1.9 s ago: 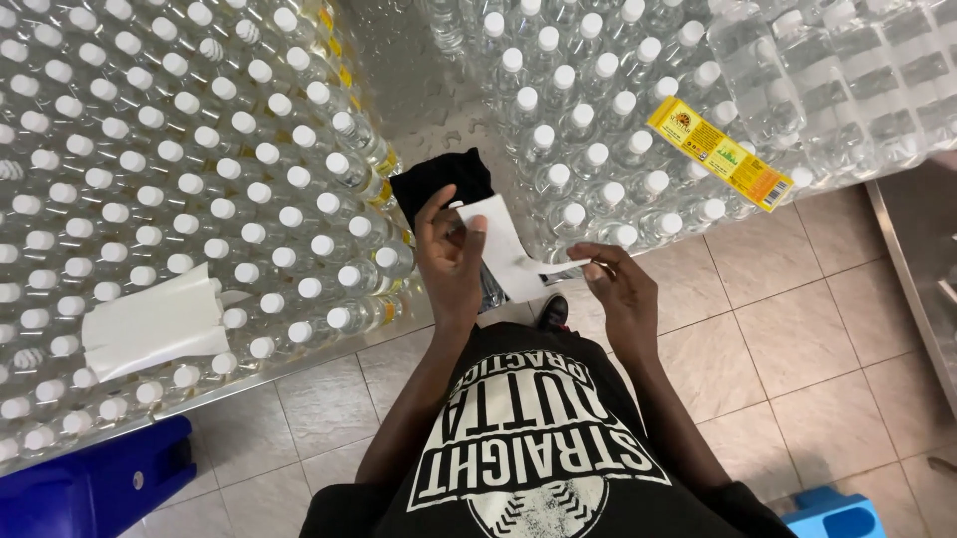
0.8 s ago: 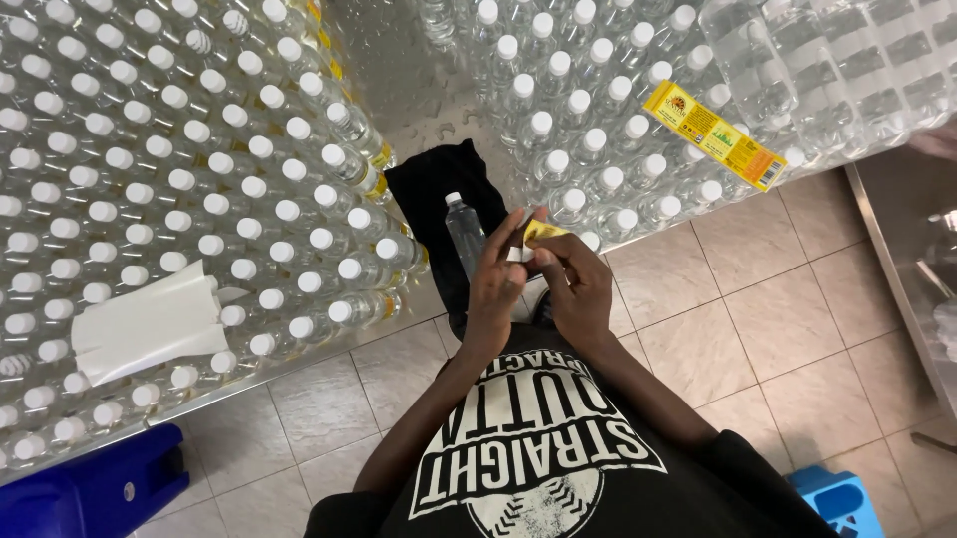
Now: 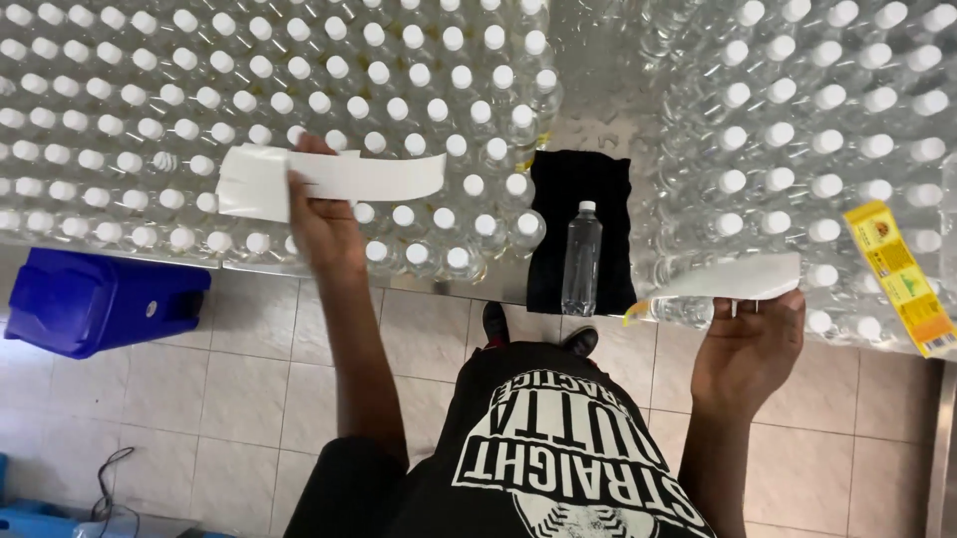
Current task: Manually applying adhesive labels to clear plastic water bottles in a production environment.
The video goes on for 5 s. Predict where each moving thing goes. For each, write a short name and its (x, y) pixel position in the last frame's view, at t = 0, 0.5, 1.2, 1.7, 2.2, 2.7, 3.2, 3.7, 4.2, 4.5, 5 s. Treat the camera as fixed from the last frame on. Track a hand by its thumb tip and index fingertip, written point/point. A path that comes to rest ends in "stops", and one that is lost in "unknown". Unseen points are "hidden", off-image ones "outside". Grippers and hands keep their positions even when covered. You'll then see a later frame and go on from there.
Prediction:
clear water bottle with white cap: (582, 260) (582, 260) (582, 260) (582, 260) (582, 260) (582, 260) (582, 260) (582, 260) (603, 248) (612, 260) (588, 258)
yellow adhesive label: (718, 284) (655, 280) (620, 263) (603, 287) (586, 286) (583, 285) (583, 287) (580, 287) (592, 285) (648, 310) (645, 279)
white label backing strip: (366, 176) (295, 182) hidden hidden hidden hidden hidden hidden hidden hidden hidden
left hand: (294, 177)/(298, 147) (233, 191)/(208, 178) (596, 272)/(590, 251) (590, 280)/(577, 274) (577, 284)/(562, 281) (575, 283)/(562, 285) (575, 285)/(562, 287) (573, 288)/(560, 287) (584, 290)/(569, 285) (592, 280)/(565, 217) (608, 247)/(563, 213)
right hand: (767, 301)/(769, 296) (716, 284)/(700, 292) (643, 302)/(618, 293) (635, 293)/(632, 291) (610, 283)/(616, 283) (605, 283)/(612, 282) (605, 282)/(611, 284) (599, 283)/(606, 284) (608, 283)/(629, 278) (625, 335)/(683, 267) (599, 325)/(644, 282)

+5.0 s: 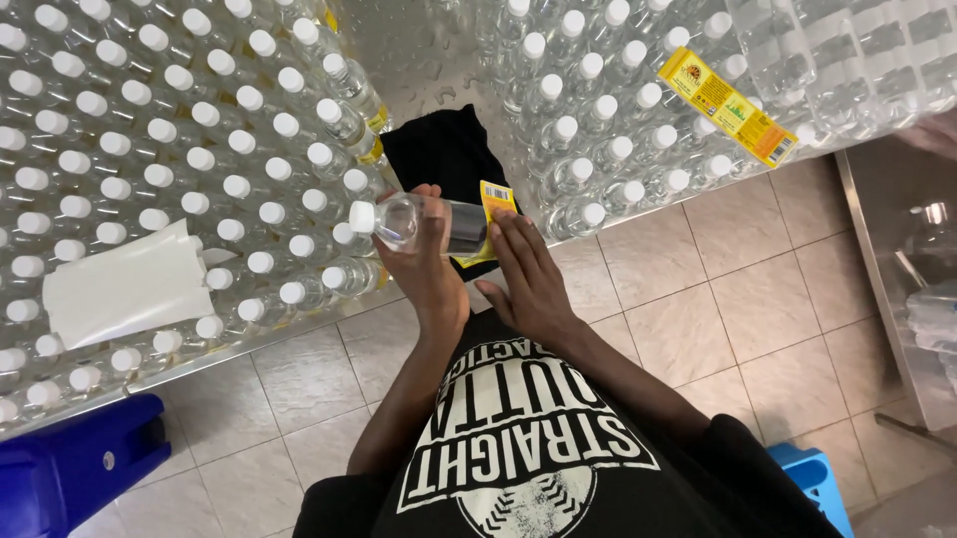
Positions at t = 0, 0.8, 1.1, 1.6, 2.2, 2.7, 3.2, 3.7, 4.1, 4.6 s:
clear water bottle with white cap: (434, 226) (484, 233) (564, 225) (568, 249) (504, 295) (412, 275) (396, 263) stops
yellow adhesive label: (490, 221) (474, 220) (468, 219) (494, 207) (468, 280) hidden hidden hidden hidden hidden
left hand: (437, 209)/(389, 194) (529, 239)/(474, 190) (574, 267)/(529, 194) (530, 262)/(508, 216) (485, 292)/(456, 255) (436, 314)/(437, 301) (417, 292)/(421, 273) (424, 368)/(437, 370) (422, 370)/(439, 373) (406, 335)/(428, 335)
right hand: (472, 284)/(491, 224) (508, 283)/(537, 216) (524, 254)/(564, 211) (505, 270)/(553, 217) (488, 324)/(499, 269) (401, 295)/(412, 251) (416, 274)/(433, 236) outside outside (451, 131)/(486, 106)

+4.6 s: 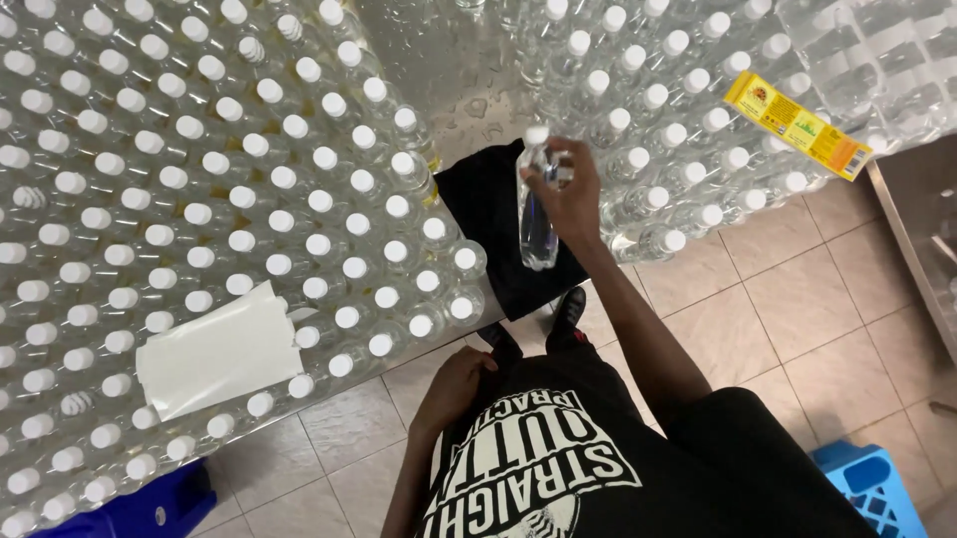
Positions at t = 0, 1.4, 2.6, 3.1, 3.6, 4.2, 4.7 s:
clear water bottle with white cap: (538, 202) (537, 242) stops
yellow adhesive label: (799, 126) (865, 112) (679, 300) (693, 299) (677, 266) (704, 238) (689, 265)
white label backing strip: hidden hidden (631, 295) (644, 293) (577, 238) (629, 276) (629, 281)
left hand: (477, 368)/(497, 366) (723, 338)/(728, 332) (630, 265)/(625, 254) (647, 269)/(647, 259) (570, 226)/(563, 212) (612, 263)/(613, 242) (659, 276)/(655, 230)
right hand: (520, 167)/(552, 139) (835, 138)/(824, 129) (651, 255)/(645, 241) (664, 257)/(661, 242) (692, 265)/(691, 249) (717, 225)/(706, 217) (656, 266)/(650, 255)

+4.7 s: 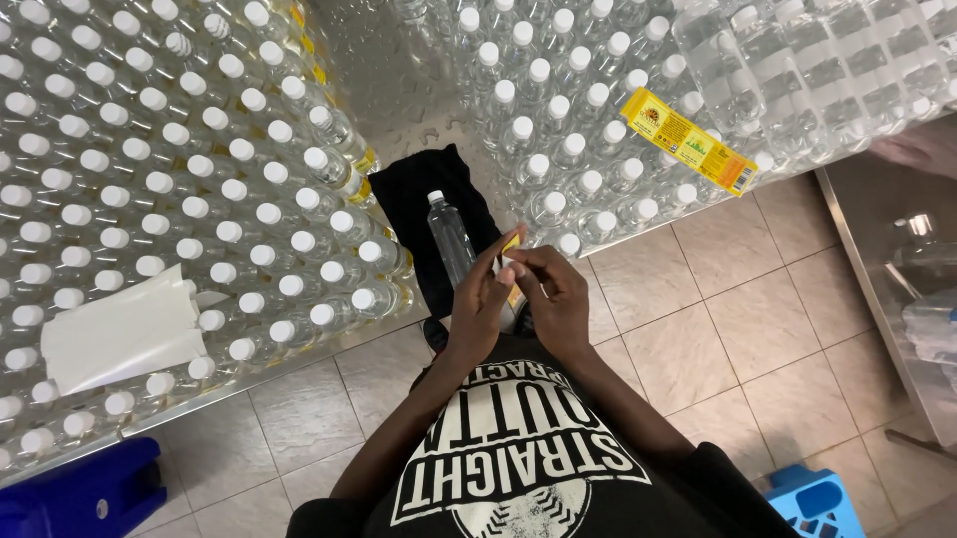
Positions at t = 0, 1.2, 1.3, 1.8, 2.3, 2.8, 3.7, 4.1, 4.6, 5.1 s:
clear water bottle with white cap: (452, 242) (452, 242) (452, 242) (452, 242) (452, 242) (452, 242) (452, 242) (452, 242) (459, 230) (424, 263)
yellow adhesive label: (511, 257) (477, 257) (474, 267) (460, 261) (459, 247) (465, 272) (464, 275) (464, 275) (477, 266) (474, 261)
white label backing strip: (508, 281) (145, 340) (129, 347) (124, 364) stops
left hand: (508, 272)/(514, 230) (21, 370)/outside (0, 369)/outside (465, 304)/(448, 260) (445, 268)/(439, 256) (450, 277)/(441, 277) (452, 276)/(445, 280) (455, 276)/(448, 278) (448, 280)/(440, 272) (418, 244)/(389, 228)
right hand: (516, 264)/(512, 254) (511, 264)/(508, 253) (511, 266)/(509, 258) (479, 271)/(471, 261) (506, 281)/(497, 276) (488, 263)/(495, 265) (484, 266)/(491, 261) (478, 267)/(487, 269) (482, 269)/(505, 249) (481, 291)/(518, 233)

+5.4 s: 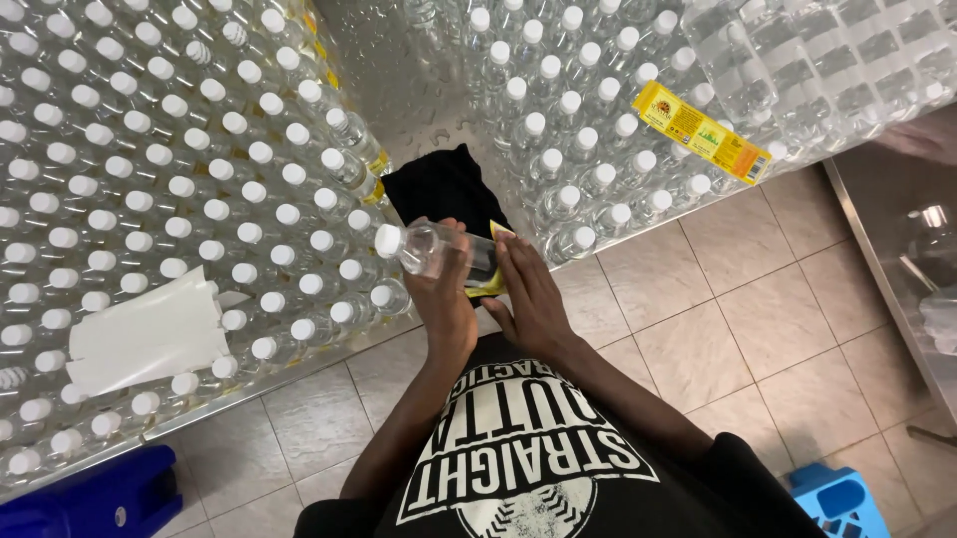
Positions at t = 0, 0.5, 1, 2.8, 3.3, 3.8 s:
clear water bottle with white cap: (444, 256) (484, 263) (597, 251) hidden hidden outside
yellow adhesive label: (493, 263) (521, 293) (514, 239) hidden hidden outside
left hand: (465, 241)/(424, 219) (524, 273)/(483, 225) (567, 305)/(555, 260) (353, 326)/(357, 320) (334, 314)/(365, 326) (342, 339)/(346, 341)
right hand: (478, 296)/(496, 241) (527, 307)/(520, 248) (561, 265)/(606, 230) unknown

